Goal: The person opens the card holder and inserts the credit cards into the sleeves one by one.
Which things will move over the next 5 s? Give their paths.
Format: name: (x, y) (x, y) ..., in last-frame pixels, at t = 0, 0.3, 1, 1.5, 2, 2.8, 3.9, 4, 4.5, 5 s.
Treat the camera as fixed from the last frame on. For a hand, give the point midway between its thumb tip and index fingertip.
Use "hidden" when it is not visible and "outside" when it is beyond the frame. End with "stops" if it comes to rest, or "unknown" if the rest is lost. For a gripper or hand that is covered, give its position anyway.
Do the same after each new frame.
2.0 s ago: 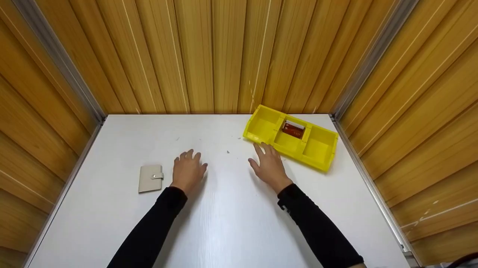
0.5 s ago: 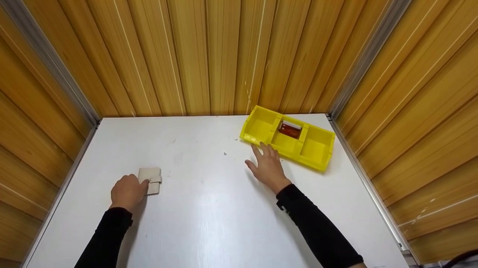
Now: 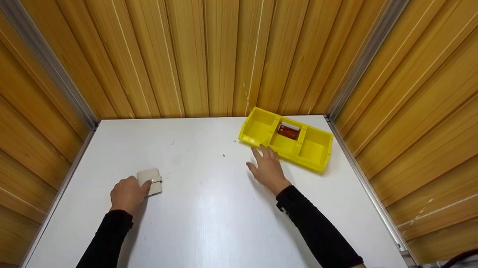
beige card holder with clear sleeves: (150, 182) (151, 182) (157, 180) (178, 168) (208, 164) (229, 164) stops
left hand: (147, 190) (150, 191) (153, 181) (175, 169) (205, 166) (230, 168) (227, 169) stops

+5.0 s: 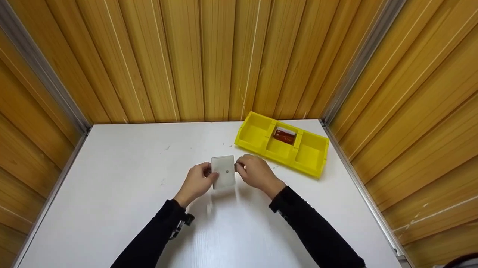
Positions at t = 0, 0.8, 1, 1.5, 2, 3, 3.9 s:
beige card holder with clear sleeves: (223, 172) (224, 174) (224, 174) (225, 177) (226, 179) (236, 177) (240, 178)
left hand: (221, 174) (222, 176) (222, 177) (221, 179) (223, 181) (215, 178) (211, 180)
right hand: (240, 169) (237, 167) (237, 168) (235, 171) (236, 174) (244, 172) (250, 169)

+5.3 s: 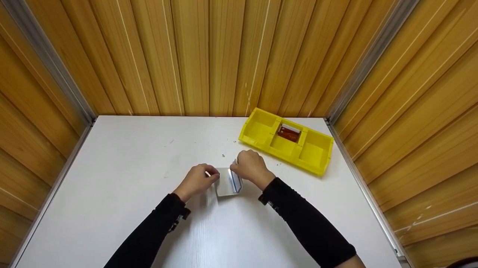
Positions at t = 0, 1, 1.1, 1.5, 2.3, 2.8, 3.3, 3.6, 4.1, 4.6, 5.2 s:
left hand: (222, 179) (221, 184) (221, 185) (221, 187) (221, 187) (221, 186) (221, 187) (220, 186) (219, 187) stops
right hand: (241, 171) (247, 175) (249, 175) (255, 177) (251, 179) (250, 176) (250, 177) (249, 177) (246, 174) (243, 173) (237, 178)

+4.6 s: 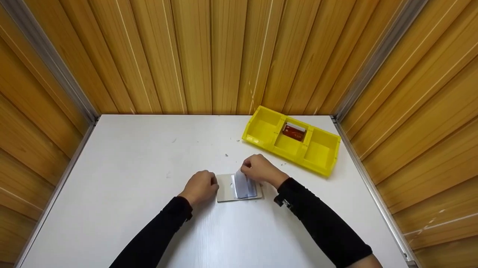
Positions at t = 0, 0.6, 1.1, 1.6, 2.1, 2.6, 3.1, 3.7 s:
right hand: (246, 173) (240, 178) (236, 186) (238, 187) (245, 178) (257, 170) (286, 151) (300, 136)

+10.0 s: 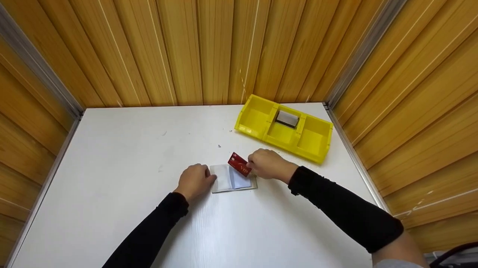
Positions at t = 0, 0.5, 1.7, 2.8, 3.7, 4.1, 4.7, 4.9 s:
red credit card: (240, 165) (238, 170) (235, 172) (236, 174) (233, 174) stops
right hand: (254, 171) (252, 176) (249, 179) (252, 180) (247, 181) stops

